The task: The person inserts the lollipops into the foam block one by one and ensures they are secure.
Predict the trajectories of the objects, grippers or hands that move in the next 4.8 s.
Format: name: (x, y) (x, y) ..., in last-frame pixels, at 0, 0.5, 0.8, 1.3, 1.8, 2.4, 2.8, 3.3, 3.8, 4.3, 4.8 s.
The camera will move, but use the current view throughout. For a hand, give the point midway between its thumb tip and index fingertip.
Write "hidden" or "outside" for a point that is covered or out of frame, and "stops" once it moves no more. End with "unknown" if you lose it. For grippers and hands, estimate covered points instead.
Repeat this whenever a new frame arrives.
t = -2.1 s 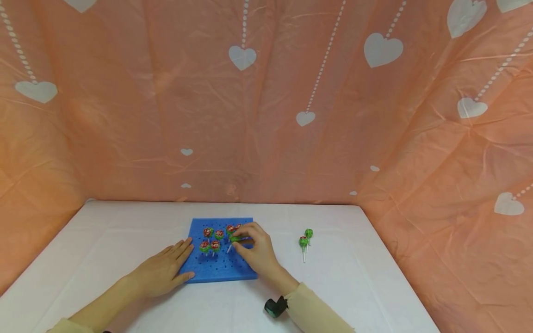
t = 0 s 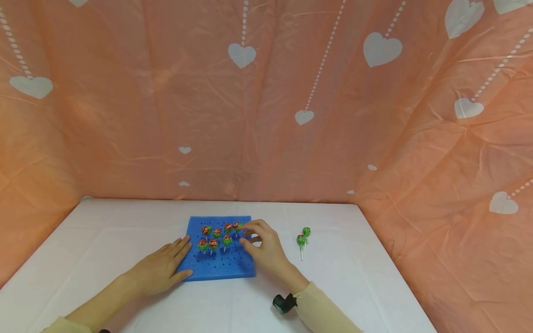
green and red wrapped lollipop: (306, 232) (306, 232) (306, 232) (306, 232) (306, 232) (307, 232) (308, 230) (312, 227) (307, 224) (292, 224) (272, 230)
right hand: (237, 235) (266, 229) (282, 226) (302, 225) (304, 228) (303, 230) (305, 228) (308, 225) (303, 223) (288, 223) (268, 230)

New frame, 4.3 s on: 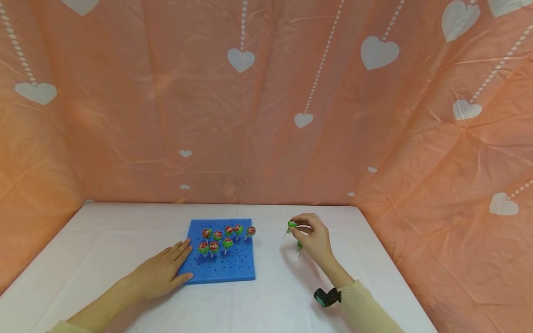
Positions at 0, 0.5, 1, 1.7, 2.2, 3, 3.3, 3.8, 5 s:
green and red wrapped lollipop: (291, 226) (272, 232) (255, 237) (244, 241) (241, 242) stops
right hand: (288, 225) (268, 232) (251, 236) (238, 241) (235, 243) (234, 244) (236, 243) (254, 232) (303, 230)

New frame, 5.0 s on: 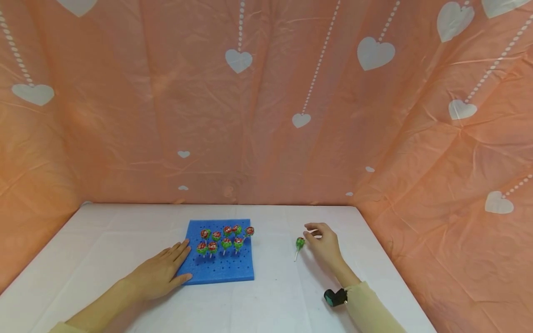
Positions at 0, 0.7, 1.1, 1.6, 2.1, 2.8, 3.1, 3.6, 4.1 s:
green and red wrapped lollipop: (300, 243) (299, 243) (299, 243) (299, 243) (298, 241) (293, 233) (288, 231) (276, 231) (265, 234)
right hand: (302, 230) (297, 239) (296, 240) (295, 240) (295, 238) (289, 232) (284, 231) (272, 232) (261, 235)

